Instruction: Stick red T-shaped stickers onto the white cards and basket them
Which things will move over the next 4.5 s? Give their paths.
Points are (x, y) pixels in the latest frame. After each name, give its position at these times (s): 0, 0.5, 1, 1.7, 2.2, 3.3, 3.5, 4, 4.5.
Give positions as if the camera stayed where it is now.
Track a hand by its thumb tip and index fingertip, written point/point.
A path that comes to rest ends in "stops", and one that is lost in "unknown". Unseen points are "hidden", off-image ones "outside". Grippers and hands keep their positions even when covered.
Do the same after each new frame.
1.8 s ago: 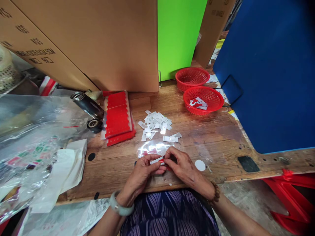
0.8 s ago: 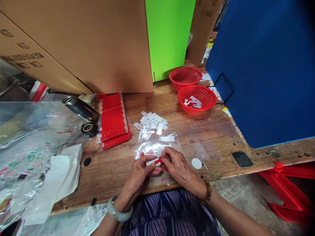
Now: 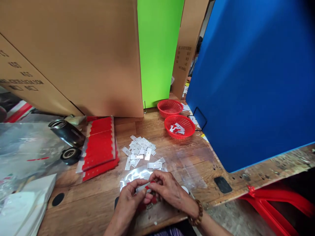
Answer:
white notched card: (143, 188) (178, 127) hidden hidden hidden hidden hidden hidden hidden
white notched card: (155, 165) (155, 165) (152, 167) (144, 180) (137, 183) (136, 182) (138, 184) (140, 192) (141, 191)
red T-shaped sticker: hidden hidden hidden hidden hidden (146, 201) (148, 189) stops
left hand: (150, 187)/(147, 183) (144, 186)/(140, 180) (144, 187)/(140, 182) (144, 183)/(141, 182) (140, 180)/(135, 181) (140, 181)/(135, 180) (142, 186)/(137, 181) (147, 196)/(143, 186) (148, 195)/(144, 186)
right hand: (151, 185)/(150, 186) (181, 130)/(181, 125) (157, 167)/(155, 167) (153, 177)/(149, 178) (154, 184)/(150, 187) (152, 194)/(153, 199) (152, 189)/(154, 189) stops

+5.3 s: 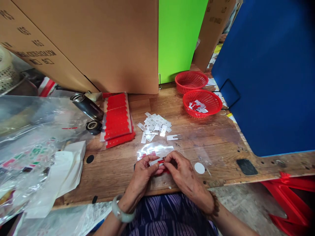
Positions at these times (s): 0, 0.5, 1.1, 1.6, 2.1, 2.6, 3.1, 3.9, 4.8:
white notched card: (156, 162) (157, 164) (157, 162) (159, 164) (204, 106) hidden hidden hidden hidden
white notched card: (172, 138) (172, 138) (172, 138) (172, 138) (172, 138) (173, 138) (157, 156) (153, 158) (157, 162)
red T-shaped sticker: hidden hidden hidden hidden hidden hidden hidden (165, 171) (166, 163)
left hand: (164, 163)/(158, 159) (166, 164)/(159, 160) (165, 163)/(159, 159) (166, 163)/(162, 159) (161, 159)/(159, 154) (162, 160)/(159, 156) (158, 158)/(156, 157) (157, 157)/(154, 154) (160, 164)/(158, 157)
right hand: (168, 162)/(167, 166) (169, 161)/(168, 163) (169, 158)/(169, 152) (165, 157)/(168, 163) (205, 114)/(206, 109) (181, 139)/(179, 139) (165, 159)/(164, 157) (172, 171)/(166, 171) (171, 162)/(174, 165)

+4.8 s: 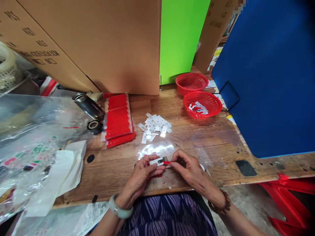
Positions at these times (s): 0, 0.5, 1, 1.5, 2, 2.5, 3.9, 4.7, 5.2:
white notched card: hidden hidden hidden hidden hidden hidden hidden (159, 119) (148, 153)
left hand: (160, 164)/(158, 157) (164, 167)/(163, 160) (168, 166)/(163, 162) (168, 165)/(161, 161) (167, 165)/(161, 161) (167, 165)/(161, 162) (165, 160)/(160, 154) (160, 152)/(158, 151) (152, 151)/(151, 152)
right hand: (172, 162)/(174, 165) (171, 164)/(172, 167) (171, 164)/(172, 167) (171, 165)/(171, 169) (171, 164)/(169, 167) (171, 165)/(167, 166) (167, 132)/(164, 130) (164, 122)/(163, 124) (158, 159)/(153, 158)

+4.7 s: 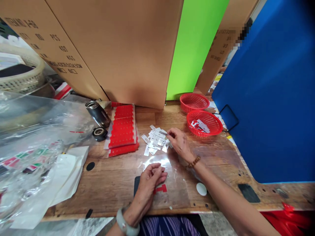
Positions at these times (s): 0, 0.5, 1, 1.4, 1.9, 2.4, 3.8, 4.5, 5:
white notched card: (164, 133) (152, 167) (146, 161) (147, 160) (148, 159) (151, 167) (155, 176) (155, 176) (153, 174)
red T-shaped sticker: hidden hidden hidden hidden (157, 169) (160, 167) (159, 176) stops
left hand: (164, 166)/(161, 165) (156, 165)/(155, 165) (149, 162)/(147, 163) (150, 161)/(149, 160) (151, 161)/(149, 159) (155, 170)/(152, 165) (160, 182)/(158, 172) (162, 180)/(159, 172) (160, 174)/(157, 170)
right hand: (168, 136)/(167, 138) (161, 174)/(156, 172) (163, 167)/(160, 169) (163, 166)/(159, 167) (164, 170)/(161, 174) (164, 169)/(166, 169) (165, 175)/(165, 176) (165, 175)/(165, 177) (163, 174)/(163, 177)

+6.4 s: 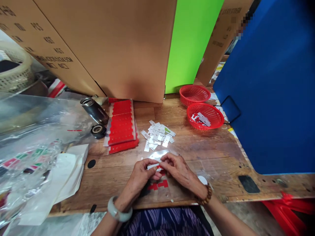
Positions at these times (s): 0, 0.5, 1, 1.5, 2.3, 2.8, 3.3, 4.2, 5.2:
white notched card: (154, 165) (195, 118) hidden hidden hidden hidden hidden hidden hidden
white notched card: hidden hidden hidden (150, 144) (156, 154) (156, 154) (159, 163) (162, 165) (160, 163)
red T-shaped sticker: (157, 171) (157, 171) (157, 171) (157, 171) (164, 163) (167, 170) (168, 161) (169, 165) (168, 163)
clear plastic sticker backing sheet: (162, 176) (162, 176) (159, 174) (163, 164) (166, 166) stops
left hand: (162, 166)/(159, 164) (149, 143)/(150, 140) (153, 142)/(152, 140) (152, 144)/(149, 146) (159, 153)/(156, 152) (160, 153)/(156, 152) (165, 169)/(163, 160) (169, 170)/(166, 162) (167, 165)/(163, 160)
right hand: (162, 161)/(161, 163) (192, 124)/(197, 122) (160, 172)/(157, 170) (169, 163)/(166, 164) (170, 163)/(167, 166) (171, 168)/(172, 172) (171, 161)/(173, 163) (171, 165)/(172, 167) (172, 165)/(170, 167)

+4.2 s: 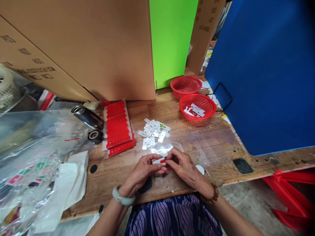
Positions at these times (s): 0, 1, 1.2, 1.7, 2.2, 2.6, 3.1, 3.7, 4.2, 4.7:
white notched card: (159, 161) (157, 159) (157, 160) (157, 160) (157, 160) (186, 114) hidden hidden hidden hidden
red T-shaped sticker: (163, 161) (162, 159) (163, 160) (165, 161) (177, 138) (188, 118) hidden hidden hidden hidden
left hand: (166, 165)/(163, 158) (164, 161)/(161, 156) (163, 163)/(161, 157) (165, 162)/(162, 158) (165, 162)/(162, 159) (151, 140)/(149, 140) (150, 133)/(151, 135) (157, 150)/(154, 154) (161, 156)/(157, 155) (158, 158)/(157, 155)
right hand: (168, 160)/(168, 162) (169, 160)/(167, 161) (168, 159)/(167, 161) (168, 159)/(167, 161) (167, 155)/(167, 155) (189, 121)/(190, 123) (174, 151)/(172, 151) (172, 167)/(169, 170) (170, 168)/(168, 171) (173, 170)/(175, 172)

